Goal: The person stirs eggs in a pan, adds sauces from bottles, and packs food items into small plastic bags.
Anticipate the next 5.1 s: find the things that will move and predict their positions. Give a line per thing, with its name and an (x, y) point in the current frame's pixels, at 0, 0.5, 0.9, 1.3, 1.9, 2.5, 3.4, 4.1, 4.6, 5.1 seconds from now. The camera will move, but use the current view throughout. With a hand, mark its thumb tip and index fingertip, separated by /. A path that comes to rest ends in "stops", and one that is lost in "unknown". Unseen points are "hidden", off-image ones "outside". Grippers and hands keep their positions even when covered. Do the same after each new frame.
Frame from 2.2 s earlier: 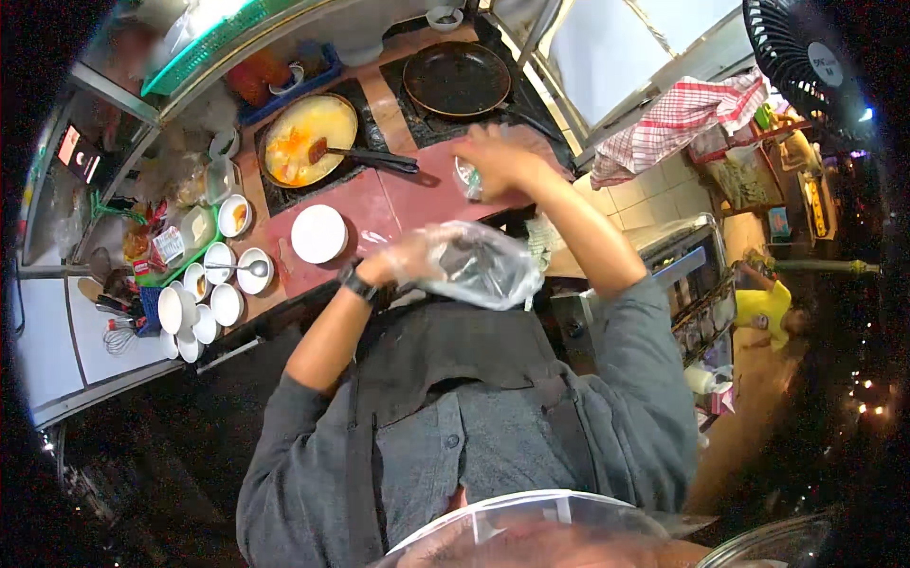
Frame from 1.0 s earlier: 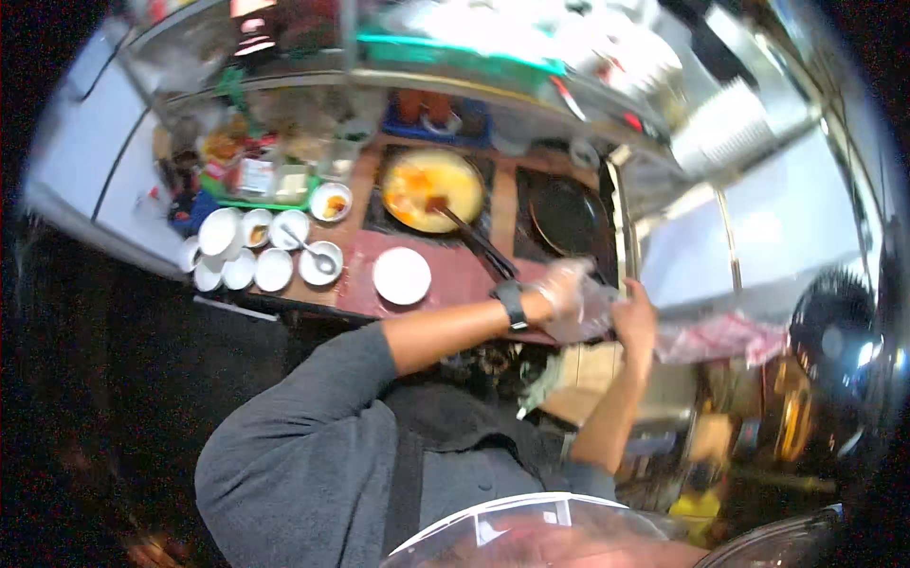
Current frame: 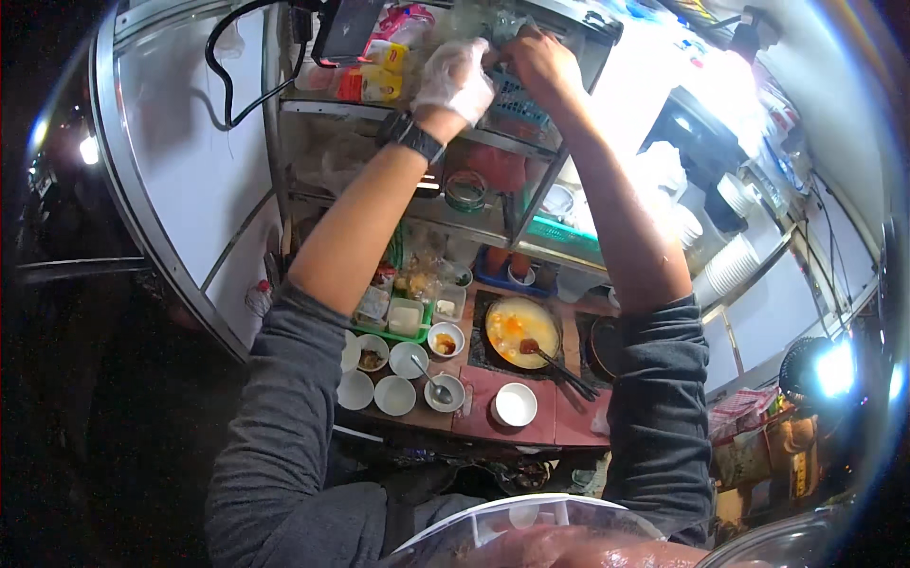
clear plastic carrier bag: (601, 420) (601, 420) (601, 420) (601, 420) (601, 420) (628, 412) stops
white plastic fork: hidden hidden hidden (577, 122) (651, 304) (698, 373) hidden hidden hidden hidden
left hand: (490, 75)/(488, 50) (513, 55)/(501, 47) (491, 55)/(483, 46) (473, 71)/(472, 57) (447, 78)/(429, 72) (632, 382)/(643, 381) (652, 390)/(646, 395) (640, 396)/(645, 383) (638, 398)/(642, 395) (634, 392)/(641, 376)
right hand: (517, 61)/(512, 55) (515, 51)/(522, 44) (516, 56)/(506, 36) (595, 101)/(593, 86) (670, 297)/(675, 290) (711, 369)/(713, 365) (660, 395)/(664, 387) (640, 392)/(639, 396) (642, 397)/(638, 397) (644, 397)/(645, 395)

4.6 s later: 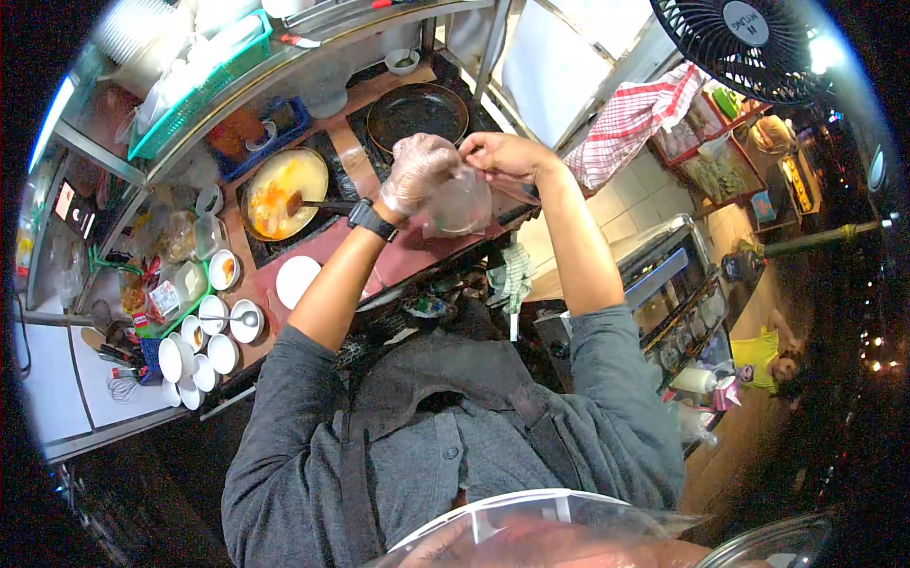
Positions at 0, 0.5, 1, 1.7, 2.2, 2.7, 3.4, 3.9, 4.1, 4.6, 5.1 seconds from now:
plastic bag of orange food pieces: (123, 292) (123, 292) (123, 292) (123, 292) (123, 292) (123, 292) (123, 292) (128, 286) (129, 284) (165, 335) (191, 268)
left hand: (455, 172)/(456, 166) (450, 166)/(445, 140) (454, 166)/(448, 146) (488, 169)/(469, 164) (487, 147)/(480, 160) (359, 334)/(351, 318) (223, 407)/(224, 406) (216, 416)/(216, 415) (198, 399)/(205, 399) (160, 324)/(177, 295) (181, 277)/(188, 242)
right hand: (473, 164)/(468, 167) (471, 164)/(474, 159) (472, 173)/(477, 168) (485, 157)/(475, 135) (423, 137)/(407, 110) (95, 236)/(78, 188) (112, 297)/(108, 284) (139, 278)/(138, 259) (136, 281)/(141, 272) (179, 334)/(159, 331) (214, 246)/(213, 241)

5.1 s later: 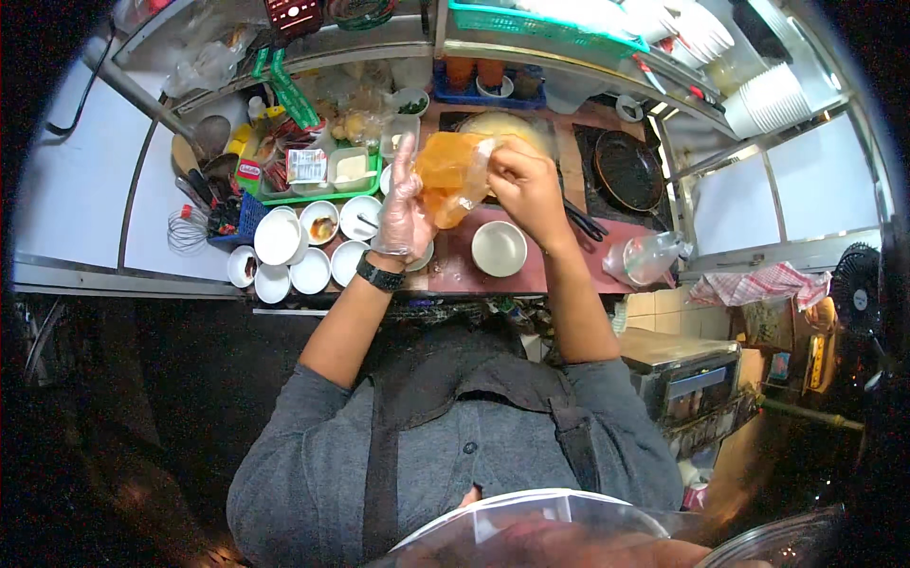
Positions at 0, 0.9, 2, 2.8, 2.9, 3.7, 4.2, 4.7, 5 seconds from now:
plastic bag of orange food pieces: (451, 176) (465, 151) (462, 148) (452, 150) (454, 150) (482, 145) (490, 146) (467, 146) (478, 136)
left hand: (413, 173)/(423, 140) (442, 164)/(430, 123) (439, 160)/(433, 131) (431, 160)/(432, 132) (431, 160)/(433, 135) (464, 161)/(464, 120) (457, 157)/(461, 128) (445, 148)/(454, 133) (447, 141)/(448, 122)
right hand: (486, 173)/(486, 168) (503, 153)/(499, 151) (519, 133)/(515, 129) (531, 130)/(529, 126) (545, 127)/(544, 123) (511, 138)/(506, 136) (518, 128)/(515, 123) (536, 129)/(533, 124) (507, 156)/(504, 149)

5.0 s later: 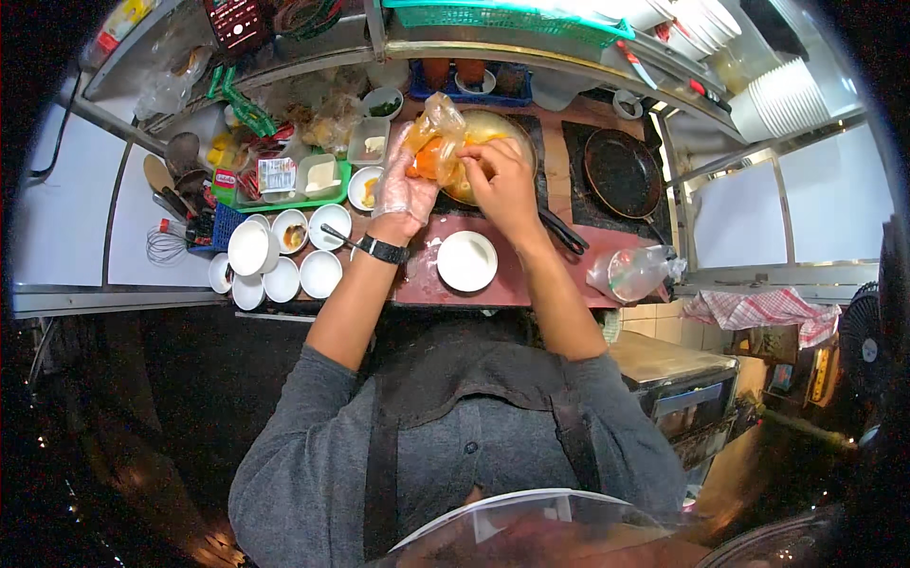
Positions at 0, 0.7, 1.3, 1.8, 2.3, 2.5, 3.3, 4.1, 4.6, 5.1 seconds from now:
plastic bag of orange food pieces: (434, 143) (410, 139) (407, 157) (427, 164) (423, 153) (400, 168) (235, 151) stops
small white plastic spoon: hidden hidden hidden hidden hidden hidden hidden (356, 155) (332, 172) (387, 140)
left hand: (408, 147)/(413, 126) (386, 146)/(393, 125) (375, 162)/(380, 131) (396, 163)/(406, 132) (392, 161)/(398, 137) (376, 169)/(385, 145) (235, 257)/(252, 235) (297, 290)/(308, 283) (309, 289)/(322, 285) (302, 294)/(315, 290)
right hand: (469, 163)/(465, 156) (490, 143)/(488, 138) (437, 138)/(436, 134) (454, 149)/(453, 145) (514, 128)/(512, 124) (420, 168)/(415, 146) (338, 178)/(339, 161) (382, 140)/(386, 138) (359, 162)/(360, 156) (422, 134)/(426, 133)

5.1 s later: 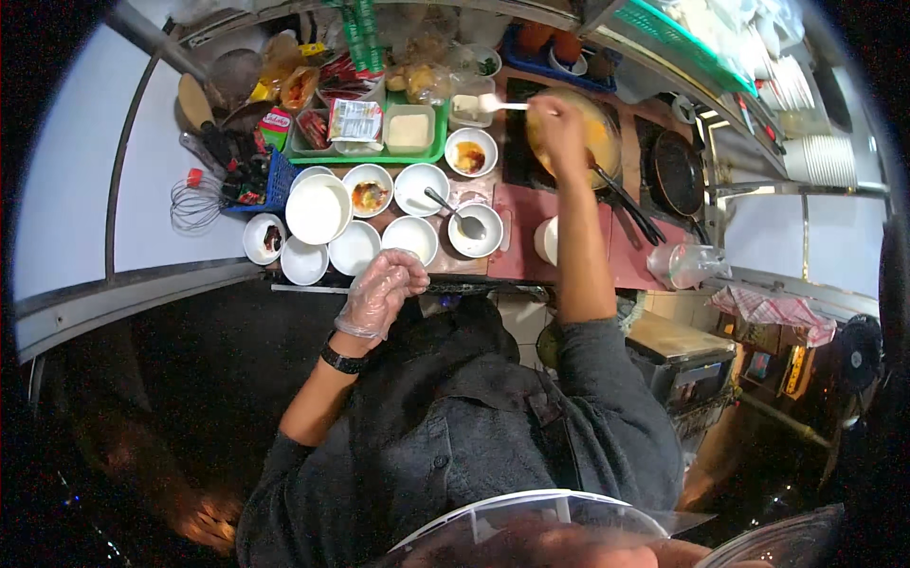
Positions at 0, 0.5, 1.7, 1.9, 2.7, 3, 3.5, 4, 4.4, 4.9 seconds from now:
small white plastic spoon: (499, 104) (415, 130) (435, 124) (514, 108) (419, 122) stops
red sauce squeeze bottle: (532, 37) (532, 37) (532, 37) (532, 37) (532, 37) (539, 47) (551, 66) (555, 92) (572, 62) (552, 61)
orange sauce squeeze bottle: (566, 47) (566, 47) (566, 47) (566, 47) (590, 70) (600, 80) (662, 116) (702, 205) (706, 239) (704, 235)
left hand: (400, 267)/(413, 262) (408, 267)/(421, 262) (402, 271)/(412, 266) (407, 270)/(417, 265) (523, 107)/(530, 105) outside (561, 57)/(561, 52) (595, 114)/(579, 79) (608, 71)/(589, 48) (585, 66)/(568, 46)
right hand: (540, 107)/(539, 105) (439, 125)/(441, 120) (464, 114)/(466, 108) (553, 110)/(553, 110) (565, 28)/(576, 18) (608, 62)/(612, 53) (645, 108)/(668, 105) (691, 209)/(715, 193) (692, 249)/(721, 228) (689, 246)/(717, 221)

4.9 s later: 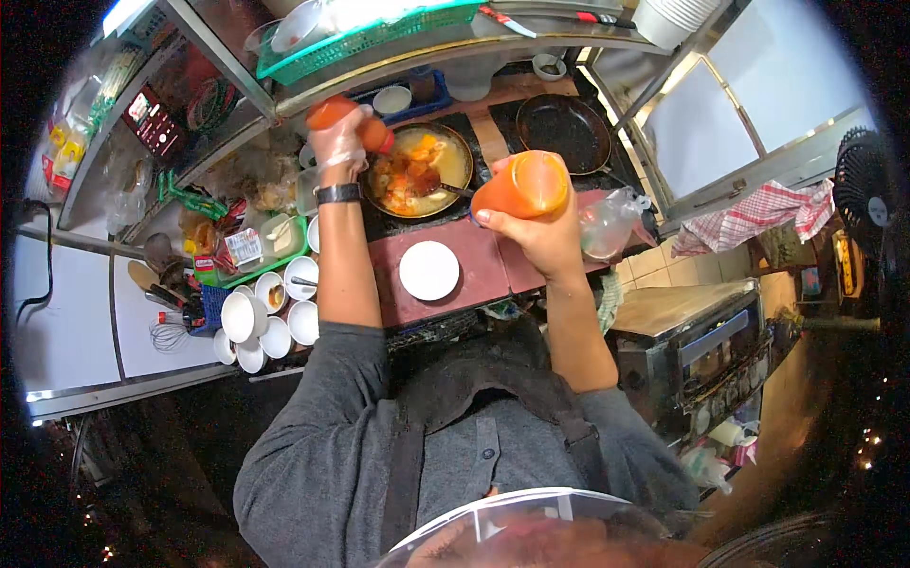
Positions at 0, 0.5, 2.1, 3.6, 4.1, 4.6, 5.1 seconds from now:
red sauce squeeze bottle: (348, 124) (326, 153) hidden (335, 113) stops
orange sauce squeeze bottle: (523, 189) (473, 109) hidden (364, 98) stops
brown spatula with black handle: (456, 190) (456, 190) hidden (452, 122) (453, 166) (404, 181) (451, 154)
left hand: (363, 111)/(344, 105) (352, 141)/(322, 131) (358, 79)/(352, 68) (465, 321)/(461, 320) (426, 296)/(399, 279) (408, 311)/(399, 302) (462, 339)/(459, 337)
right hand: (479, 219)/(513, 165) (447, 125)/(476, 93) (360, 76)/(364, 63) (475, 121)/(461, 113) (481, 170)/(481, 159) (419, 182)/(417, 179) (474, 151)/(479, 148)

